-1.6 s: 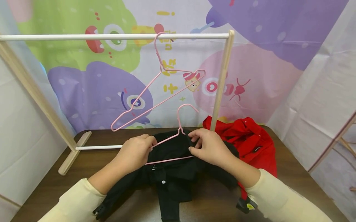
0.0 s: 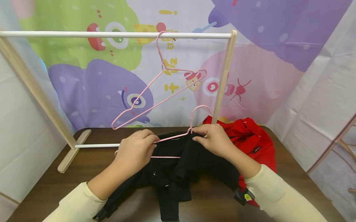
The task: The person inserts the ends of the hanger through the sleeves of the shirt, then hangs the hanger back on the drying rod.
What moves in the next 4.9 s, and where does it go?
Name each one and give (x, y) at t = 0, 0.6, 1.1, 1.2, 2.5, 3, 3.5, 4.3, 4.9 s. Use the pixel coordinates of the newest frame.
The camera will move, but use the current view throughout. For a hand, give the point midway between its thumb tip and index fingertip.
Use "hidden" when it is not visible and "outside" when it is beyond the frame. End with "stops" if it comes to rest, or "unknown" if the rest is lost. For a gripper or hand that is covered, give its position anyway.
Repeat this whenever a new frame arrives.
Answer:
pink wire hanger: (189, 134) (195, 134) (196, 134) (196, 134) (199, 135) (194, 139) (189, 139) (185, 133) (184, 136)
left hand: (156, 141) (151, 167) (155, 160) (156, 160) (124, 142) (125, 140) (145, 151) (169, 174) (152, 137)
right hand: (190, 133) (195, 134) (196, 134) (196, 134) (199, 136) (195, 139) (190, 139) (187, 133) (187, 136)

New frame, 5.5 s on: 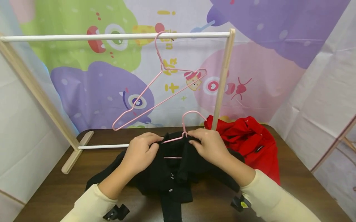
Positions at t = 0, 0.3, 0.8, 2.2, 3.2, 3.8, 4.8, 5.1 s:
pink wire hanger: (183, 137) (184, 135) (183, 136) (177, 136) (174, 135) (169, 132) stops
left hand: (160, 139) (160, 144) (156, 143) (153, 136) (151, 144) (145, 140) (139, 152) (142, 151)
right hand: (186, 136) (187, 135) (186, 136) (195, 138) (198, 138) (195, 137) stops

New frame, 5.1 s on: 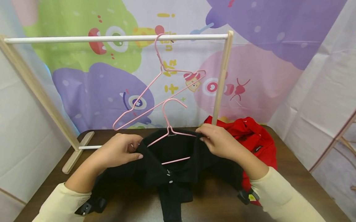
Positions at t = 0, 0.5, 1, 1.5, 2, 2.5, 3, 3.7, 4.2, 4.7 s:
pink wire hanger: (170, 133) (169, 132) (160, 131) (144, 132) (125, 140) (106, 143) (82, 146) (68, 140) (63, 128) (63, 117)
black button-up shirt: (169, 174) (168, 170) (163, 170) (152, 170) (138, 176) (124, 179) (105, 184) (90, 182) (89, 175) (88, 168)
left hand: (142, 151) (141, 144) (133, 142) (117, 144) (98, 154) (79, 162) (56, 170) (41, 166) (38, 156) (37, 144)
right hand: (196, 135) (195, 135) (198, 136) (209, 133) (212, 135) (213, 136) (213, 138) (214, 138) (220, 123) (221, 113)

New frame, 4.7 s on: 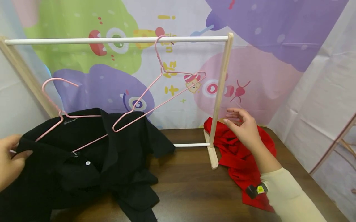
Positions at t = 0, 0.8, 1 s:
pink wire hanger: (62, 118) (68, 99) (68, 92)
black button-up shirt: (87, 170) (86, 158) (84, 154)
left hand: (36, 146) (37, 124) (35, 115)
right hand: (221, 115) (216, 104) (215, 103)

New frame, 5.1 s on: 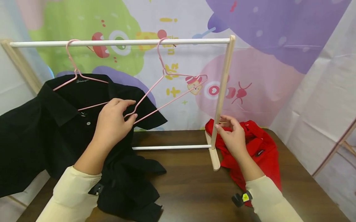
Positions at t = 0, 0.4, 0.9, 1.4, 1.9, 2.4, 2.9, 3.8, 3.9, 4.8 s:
red shirt: (250, 154) (250, 154) (250, 154) (250, 154) (250, 154) (250, 154) (250, 154) (249, 160) (249, 161) (246, 171)
left hand: (136, 109) (146, 109) (165, 123) (181, 134) (198, 142) (213, 154) (226, 163) (248, 180) (247, 182) (238, 194)
right hand: (214, 121) (214, 128) (217, 131) (223, 133) (233, 131) (241, 132) (248, 135) (247, 149) (248, 151) (249, 165)

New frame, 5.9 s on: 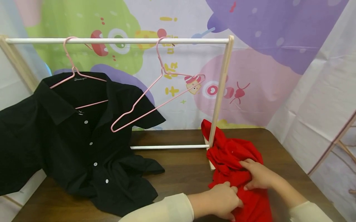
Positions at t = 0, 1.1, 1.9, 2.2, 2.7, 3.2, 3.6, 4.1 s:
red shirt: (236, 173) (231, 181) (215, 187) (214, 188) (219, 187) (217, 188) (213, 188) (205, 188)
left hand: (234, 209) (202, 199) (178, 182) (177, 177) (187, 191) (180, 195) (172, 183) (174, 163)
right hand: (235, 173) (227, 182) (216, 199) (217, 185) (238, 179) (233, 192) (221, 199) (206, 205)

